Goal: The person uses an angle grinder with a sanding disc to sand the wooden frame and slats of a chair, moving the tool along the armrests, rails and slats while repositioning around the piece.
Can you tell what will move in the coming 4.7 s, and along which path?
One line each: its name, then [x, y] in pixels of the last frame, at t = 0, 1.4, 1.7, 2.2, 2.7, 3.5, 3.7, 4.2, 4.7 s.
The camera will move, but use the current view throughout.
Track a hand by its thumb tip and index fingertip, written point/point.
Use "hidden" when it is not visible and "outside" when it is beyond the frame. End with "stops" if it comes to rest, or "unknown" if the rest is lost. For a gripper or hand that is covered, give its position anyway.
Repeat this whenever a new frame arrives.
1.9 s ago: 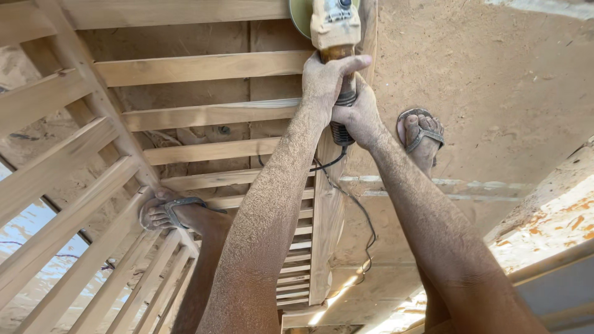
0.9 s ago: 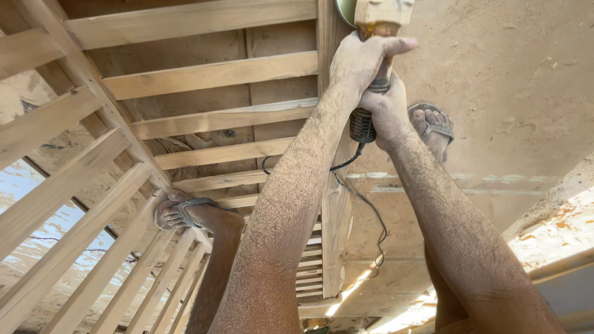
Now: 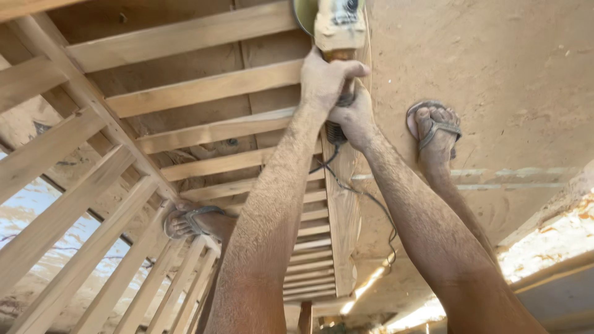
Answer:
angle grinder with sanding disc: [340, 54] [152, 93] [196, 89] [162, 96] [288, 65] [208, 92] [166, 102] [287, 76] [285, 71]
left hand: [380, 62]/[357, 36] [157, 96]/[168, 84] [212, 96]/[213, 89] [182, 96]/[182, 91] [307, 77]/[290, 54] [238, 97]/[228, 85] [190, 105]/[188, 93] [305, 90]/[297, 75] [300, 92]/[289, 68]
right hand: [320, 103]/[329, 81] [171, 144]/[175, 111] [209, 140]/[212, 114] [183, 144]/[185, 118] [271, 114]/[277, 90] [183, 137]/[197, 109] [160, 151]/[176, 112] [268, 125]/[274, 104] [252, 116]/[253, 100]

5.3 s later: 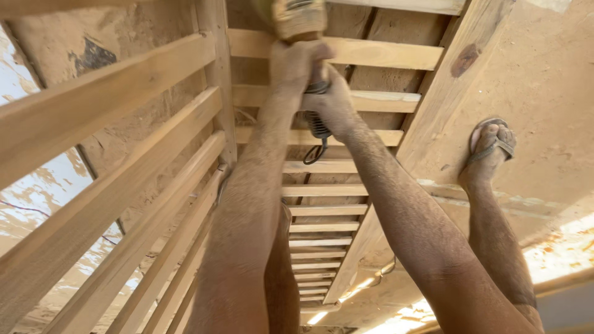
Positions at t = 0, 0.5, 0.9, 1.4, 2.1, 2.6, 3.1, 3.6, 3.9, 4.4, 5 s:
angle grinder with sanding disc: [303, 39] [371, 68] [285, 81] [293, 99] [296, 89] [339, 101] [405, 99] [378, 111] [338, 102] [355, 111] [349, 209]
left hand: [335, 50]/[326, 44] [391, 88]/[383, 74] [307, 97]/[303, 85] [313, 112]/[309, 101] [318, 103]/[313, 91] [354, 116]/[347, 104] [420, 121]/[405, 98] [392, 129]/[380, 109] [355, 118]/[350, 102] [373, 124]/[369, 118] [372, 223]/[363, 202]
right hand: [298, 98]/[305, 74] [344, 120]/[343, 107] [277, 131]/[289, 103] [291, 145]/[300, 117] [288, 141]/[297, 116] [318, 143]/[329, 127] [370, 136]/[380, 115] [347, 143]/[355, 126] [311, 139]/[322, 118] [331, 155]/[333, 132] [367, 252]/[368, 223]

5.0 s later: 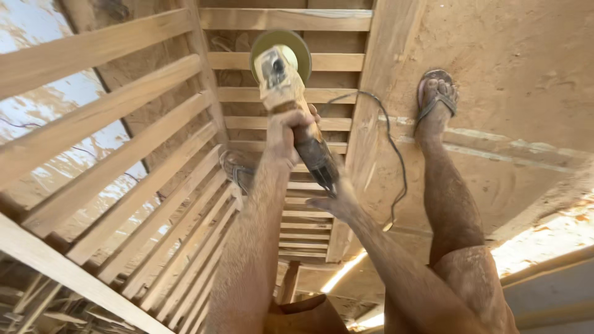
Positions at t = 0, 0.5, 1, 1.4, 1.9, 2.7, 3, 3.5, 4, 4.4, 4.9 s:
angle grinder with sanding disc: [290, 108] [289, 92] [330, 11] [288, 18] [331, 21] [248, 53] [278, 66] [292, 59] [340, 68] [359, 58] [335, 65]
left hand: [308, 118]/[308, 106] [307, 106]/[303, 94] [347, 32]/[346, 30] [305, 29]/[303, 22] [345, 36]/[344, 34] [260, 63]/[263, 57] [290, 74]/[288, 65] [305, 78]/[300, 68] [348, 79]/[343, 62] [368, 75]/[359, 58] [341, 82]/[336, 62]
right hand: [322, 165]/[328, 141] [310, 154]/[320, 128] [293, 44]/[309, 29] [263, 61]/[278, 42] [308, 71]/[317, 60] [242, 97]/[252, 77] [269, 107]/[278, 92] [269, 100]/[274, 90] [315, 103]/[322, 93] [333, 99]/[336, 87] [308, 100]/[313, 88]

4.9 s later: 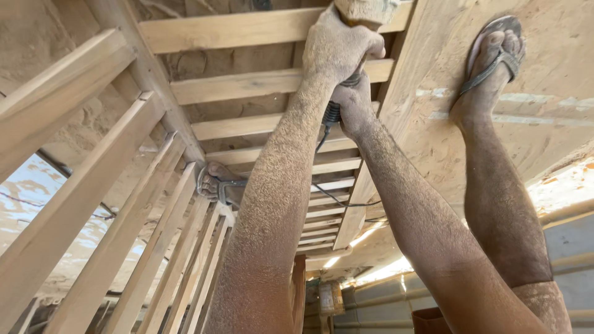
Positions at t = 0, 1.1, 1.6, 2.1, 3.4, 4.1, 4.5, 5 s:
angle grinder with sanding disc: [362, 22] [372, 39] [237, 71] [278, 93] [327, 79] [336, 77] [373, 67] [329, 83]
left hand: [376, 51]/[359, 16] [384, 66]/[368, 33] [255, 87]/[252, 72] [299, 103]/[291, 88] [346, 99]/[339, 82] [354, 90]/[345, 67] [389, 93]/[372, 64] [344, 104]/[332, 74]
right hand: [322, 85]/[324, 64] [326, 101]/[328, 85] [242, 130]/[252, 103] [276, 143]/[283, 122] [310, 131]/[318, 113] [310, 127]/[315, 100] [341, 121]/[339, 101] [297, 130]/[304, 106]

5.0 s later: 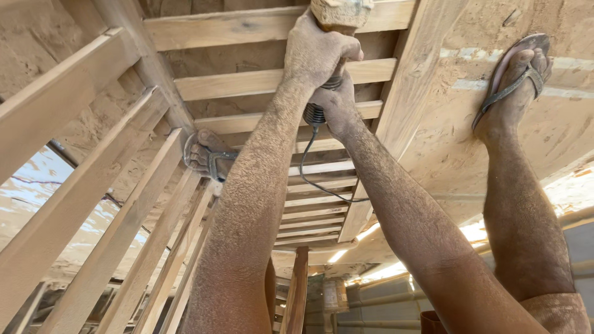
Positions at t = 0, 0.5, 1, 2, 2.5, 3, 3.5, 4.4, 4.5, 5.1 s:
angle grinder with sanding disc: [338, 30] [223, 49] [371, 11] [336, 125] [233, 86] [264, 75] [342, 78] [263, 75] [310, 73] [378, 76]
left hand: [356, 56]/[341, 22] [261, 59]/[252, 40] [399, 34]/[380, 4] [360, 137]/[351, 116] [244, 68]/[241, 55] [292, 84]/[280, 69] [354, 103]/[337, 76] [294, 88]/[279, 66] [339, 86]/[322, 63] [399, 94]/[373, 56]
right hand: [298, 87]/[308, 61] [234, 106]/[254, 63] [330, 73]/[334, 55] [330, 182]/[338, 138] [213, 123]/[224, 87] [267, 133]/[273, 102] [306, 133]/[306, 120] [276, 133]/[280, 100] [302, 128]/[308, 100] [346, 125]/[351, 96]

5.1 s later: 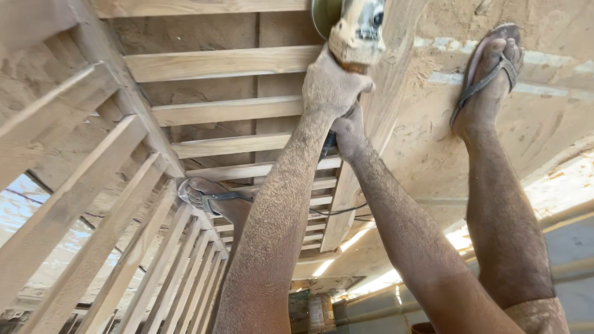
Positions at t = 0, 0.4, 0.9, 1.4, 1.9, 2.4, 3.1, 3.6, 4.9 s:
angle grinder with sanding disc: [353, 63] [310, 68] [208, 80] [263, 96] [214, 113] [318, 118] [335, 113] [349, 114] [324, 172]
left hand: [374, 81]/[347, 43] [330, 87]/[311, 54] [242, 85]/[229, 67] [288, 102]/[276, 87] [236, 123]/[231, 113] [333, 135]/[317, 112] [352, 128]/[333, 97] [362, 128]/[340, 94] [351, 198]/[335, 167]
right hand: [321, 114]/[326, 87] [280, 117]/[287, 92] [221, 133]/[233, 94] [264, 143]/[268, 117] [219, 159]/[233, 126] [294, 162]/[300, 145] [312, 152]/[316, 134] [322, 149]/[326, 129] [313, 225]/[311, 199]

